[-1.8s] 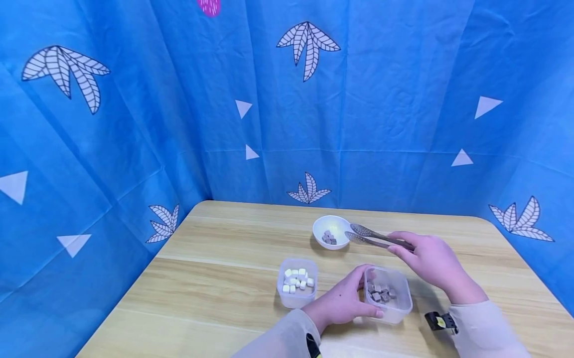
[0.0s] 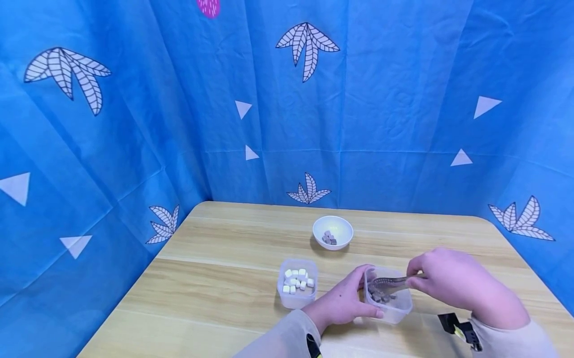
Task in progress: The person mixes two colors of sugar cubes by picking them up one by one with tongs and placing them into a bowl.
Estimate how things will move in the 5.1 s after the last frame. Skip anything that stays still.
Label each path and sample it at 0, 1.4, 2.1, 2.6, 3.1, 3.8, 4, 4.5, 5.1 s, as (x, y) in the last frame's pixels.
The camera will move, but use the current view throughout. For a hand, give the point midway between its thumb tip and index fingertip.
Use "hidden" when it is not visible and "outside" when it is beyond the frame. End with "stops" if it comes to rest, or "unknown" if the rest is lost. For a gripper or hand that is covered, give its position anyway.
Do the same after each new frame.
metal tongs: (404, 282) (404, 247) (388, 242) (386, 243) (399, 242) (408, 274) stops
brown sugar cube: hidden (360, 245) (351, 233) (337, 238) stops
right hand: (404, 286) (409, 251) (386, 245) (385, 247) (403, 244) (411, 275) (405, 279) stops

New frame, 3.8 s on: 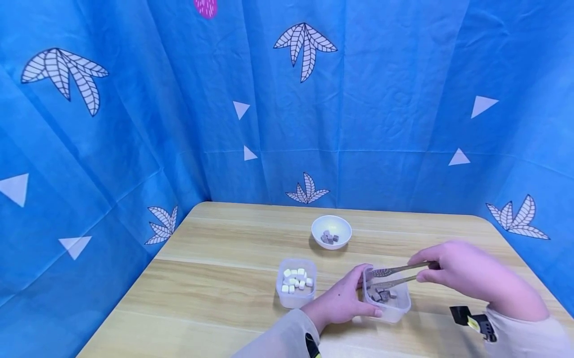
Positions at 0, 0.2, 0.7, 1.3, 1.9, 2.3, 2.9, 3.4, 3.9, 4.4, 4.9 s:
metal tongs: (405, 273) (401, 275) (403, 275) (404, 275) (400, 276) (405, 272) (400, 240) (386, 239) stops
brown sugar cube: hidden hidden hidden hidden hidden (369, 279) (358, 235) (351, 230) (350, 233) hidden hidden
right hand: (409, 274) (403, 278) (404, 278) (404, 277) (400, 279) (409, 272) (408, 245) (389, 241) (385, 243) (382, 246) (389, 246)

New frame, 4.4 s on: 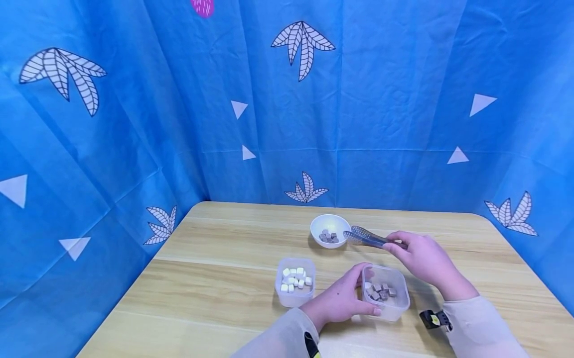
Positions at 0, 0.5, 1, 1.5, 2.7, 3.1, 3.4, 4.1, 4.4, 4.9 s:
metal tongs: (380, 241) (385, 240) (399, 248) (409, 264) (400, 285) (402, 279) (403, 279) (403, 277) (407, 271) (408, 270)
right hand: (381, 243) (388, 243) (405, 249) (417, 264) (399, 289) (402, 284) (407, 282) (408, 281) (414, 276) (413, 275)

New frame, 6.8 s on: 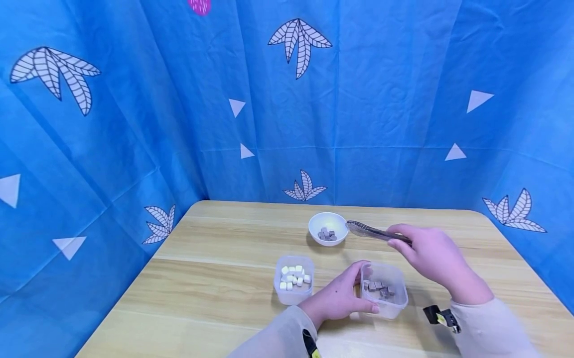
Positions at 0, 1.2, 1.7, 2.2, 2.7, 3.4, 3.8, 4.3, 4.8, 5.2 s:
metal tongs: (383, 234) (378, 232) (401, 249) (396, 272) (395, 272) (401, 269) (411, 258) (386, 231) (378, 233) (377, 233)
brown sugar cube: hidden hidden hidden hidden hidden (366, 276) (372, 261) (344, 224) (345, 225) (336, 234)
right hand: (385, 238) (380, 236) (407, 250) (398, 274) (395, 277) (405, 270) (421, 257) (394, 233) (381, 236) (379, 236)

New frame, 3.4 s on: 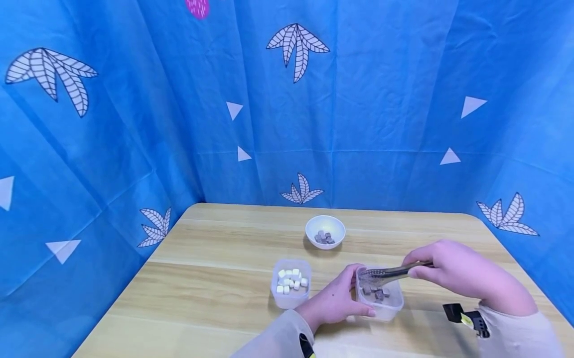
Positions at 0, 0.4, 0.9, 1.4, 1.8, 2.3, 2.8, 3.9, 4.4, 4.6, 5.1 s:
metal tongs: (397, 272) (408, 262) (383, 235) (375, 237) (373, 237) (388, 240) (403, 267) (395, 276) (400, 261) (388, 242) (369, 230)
brown sugar cube: (363, 279) (369, 265) (342, 228) (343, 228) (334, 237) (334, 237) (334, 237) (334, 237) (334, 237) (334, 237) hidden
brown sugar cube: hidden hidden hidden hidden hidden hidden hidden hidden (361, 264) (350, 240) (341, 226)
right hand: (401, 273) (418, 261) (390, 237) (378, 239) (376, 239) (394, 243) (410, 265) (396, 277) (408, 261) (396, 245) (372, 233)

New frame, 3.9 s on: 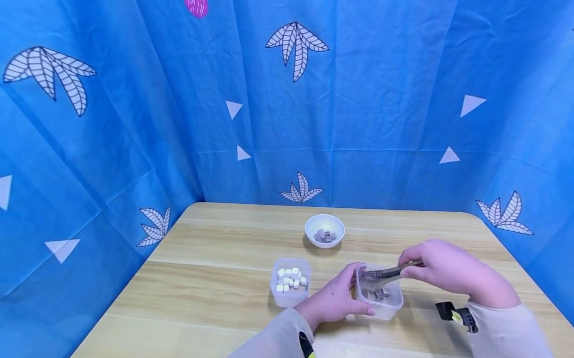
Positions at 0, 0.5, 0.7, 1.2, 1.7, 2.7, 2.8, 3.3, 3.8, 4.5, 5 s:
metal tongs: (395, 273) (400, 259) (387, 240) (368, 228) (363, 227) (403, 256) (405, 263) (398, 284) (397, 284) (403, 265) (387, 231)
brown sugar cube: hidden (361, 262) (349, 238) (340, 224) (333, 232) hidden hidden hidden hidden hidden hidden
brown sugar cube: hidden hidden hidden hidden hidden hidden hidden hidden hidden (371, 275) (354, 227)
right hand: (396, 275) (408, 258) (396, 242) (371, 231) (364, 230) (410, 256) (413, 262) (402, 285) (399, 286) (406, 263) (392, 234)

